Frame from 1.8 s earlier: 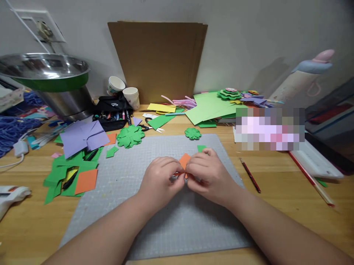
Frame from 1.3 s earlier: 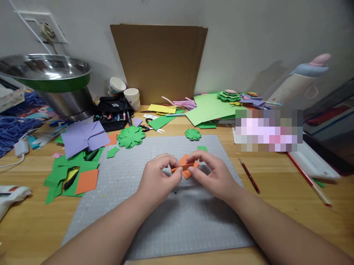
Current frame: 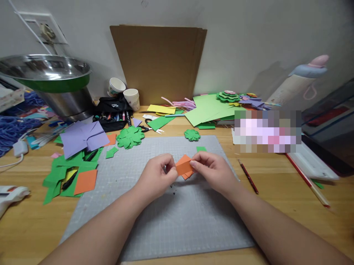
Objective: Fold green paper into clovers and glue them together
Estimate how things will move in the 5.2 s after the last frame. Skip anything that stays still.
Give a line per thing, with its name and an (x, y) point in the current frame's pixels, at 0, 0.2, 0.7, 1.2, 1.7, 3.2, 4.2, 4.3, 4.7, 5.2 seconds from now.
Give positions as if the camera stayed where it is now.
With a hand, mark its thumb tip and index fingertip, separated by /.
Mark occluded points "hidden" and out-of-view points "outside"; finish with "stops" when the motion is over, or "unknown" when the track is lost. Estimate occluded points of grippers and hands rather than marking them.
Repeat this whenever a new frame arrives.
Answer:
creased orange paper square: (184, 168) (191, 158) (170, 175) stops
left hand: (173, 170)/(172, 174) (171, 164)/(172, 167) (171, 167)/(175, 168) (187, 173)/(185, 180) (187, 177)/(179, 180) (182, 173)/(182, 179) (186, 176)/(185, 178) (183, 173)/(183, 177) (178, 169)/(179, 177) (178, 168)/(178, 176)
right hand: (192, 160)/(195, 167) (196, 153)/(201, 161) (188, 162)/(195, 171) (183, 171)/(192, 184) (182, 178)/(189, 191) (184, 173)/(190, 187) (185, 170)/(190, 186) (184, 169)/(188, 185) (181, 174)/(186, 189) (183, 181)/(192, 198)

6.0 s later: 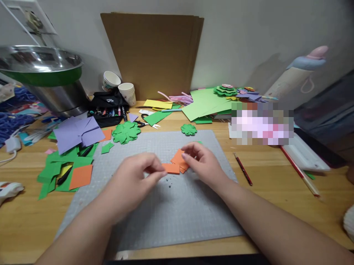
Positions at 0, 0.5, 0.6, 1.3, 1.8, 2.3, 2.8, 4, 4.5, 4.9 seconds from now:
creased orange paper square: (171, 169) (168, 170) (168, 170) (181, 154) (183, 153) (185, 152) (181, 154) (179, 153) stops
left hand: (168, 174)/(162, 180) (90, 186)/(92, 188) (125, 179)/(124, 154) (175, 156)/(178, 160) (178, 159)/(174, 165) (186, 162)/(180, 155) (174, 150)/(175, 139) (183, 154)/(177, 154) (184, 154)/(177, 155) (183, 154)/(175, 156)
right hand: (182, 153)/(182, 152) (172, 175)/(171, 170) (172, 173)/(170, 172) (191, 143)/(183, 153) (185, 152)/(181, 153) (184, 154)/(184, 150) (186, 150)/(183, 150) (181, 154)/(180, 158) stops

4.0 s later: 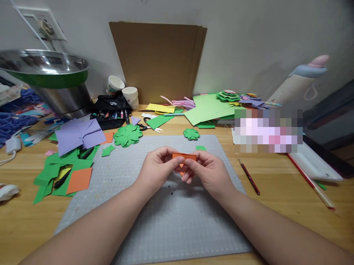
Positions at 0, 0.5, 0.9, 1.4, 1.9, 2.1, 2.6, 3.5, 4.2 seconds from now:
left hand: (187, 158)/(181, 159) (188, 159)/(181, 160) (187, 159)/(179, 160) (188, 159)/(177, 163) (188, 159)/(177, 164) (188, 159)/(178, 164) (186, 161)/(179, 166) (185, 162)/(182, 168) (187, 163)/(183, 169)
right hand: (185, 159)/(184, 163) (184, 158)/(184, 164) (183, 158)/(183, 164) (183, 158)/(184, 165) (183, 158)/(184, 166) (183, 158)/(185, 166) (182, 160)/(184, 168) (185, 158)/(188, 167) (186, 159)/(193, 170)

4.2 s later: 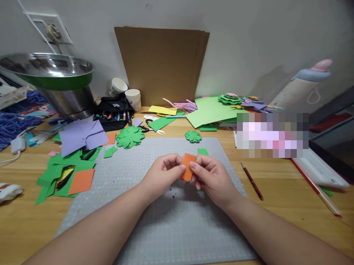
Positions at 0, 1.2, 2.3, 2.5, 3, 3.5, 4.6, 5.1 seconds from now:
creased orange paper square: (189, 167) (190, 172) (186, 165) (183, 161) (185, 163) (188, 167) stops
left hand: (190, 166)/(185, 172) (193, 170)/(186, 174) (187, 162)/(179, 168) (184, 159)/(176, 165) (188, 162)/(180, 167) (188, 163)/(181, 169) (190, 163)/(180, 169) (186, 158)/(185, 165)
right hand: (188, 163)/(195, 173) (196, 159)/(202, 170) (189, 163)/(195, 172) (186, 165)/(193, 176) (184, 168)/(191, 177) (187, 166)/(196, 177) (194, 157)/(192, 169) (189, 159)/(185, 168)

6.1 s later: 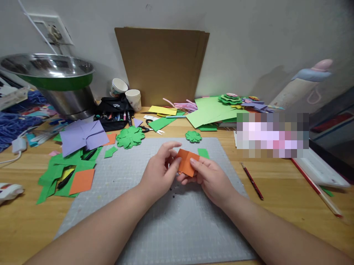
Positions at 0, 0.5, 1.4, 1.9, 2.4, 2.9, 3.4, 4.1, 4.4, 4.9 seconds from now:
creased orange paper square: (188, 162) (191, 159) (189, 154) (188, 157) (186, 155) (186, 157) (189, 160) (191, 164) stops
left hand: (179, 161)/(182, 148) (190, 168)/(188, 167) (189, 160)/(181, 164) (189, 161)/(177, 157) (186, 158)/(179, 163) (188, 160)/(180, 165) (187, 160)/(184, 165) (191, 167)/(183, 170) (191, 166)/(182, 171) (190, 168)/(181, 172)
right hand: (188, 159)/(180, 164) (194, 154)/(189, 157) (193, 161)/(199, 164) (190, 161)/(199, 163) (189, 157)/(187, 160) (186, 161)/(185, 165) (184, 164)/(184, 169) (189, 160)/(188, 165) (189, 161)/(188, 166) (188, 162)/(186, 168)

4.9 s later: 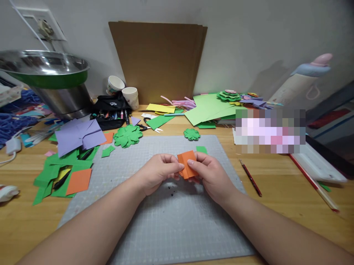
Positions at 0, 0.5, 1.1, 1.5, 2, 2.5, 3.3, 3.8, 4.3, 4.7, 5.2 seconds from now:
creased orange paper square: (188, 163) (188, 165) (188, 165) (188, 167) (187, 171) (190, 166) (193, 164) (215, 146) (192, 160) (186, 180) (186, 184)
stack of orange paper squares: (185, 172) (185, 172) (185, 172) (185, 172) (185, 172) (185, 172) (185, 172) (187, 164) (185, 152) stops
left hand: (188, 166)/(178, 170) (186, 167)/(177, 171) (186, 164)/(178, 166) (186, 166)/(176, 165) (180, 159)/(175, 167) (185, 165)/(177, 175) (187, 167)/(178, 174) (189, 177)/(190, 154) (187, 162)/(187, 165) (176, 188)/(175, 190) (177, 208)/(184, 201)
right hand: (185, 160)/(184, 166) (182, 165)/(181, 168) (182, 164)/(179, 166) (182, 167)/(179, 168) (181, 171)/(180, 172) (184, 163)/(185, 166) (187, 160)/(187, 163) (213, 141)/(214, 146) (192, 162)/(192, 161) (193, 192)/(189, 193) (196, 194)/(195, 201)

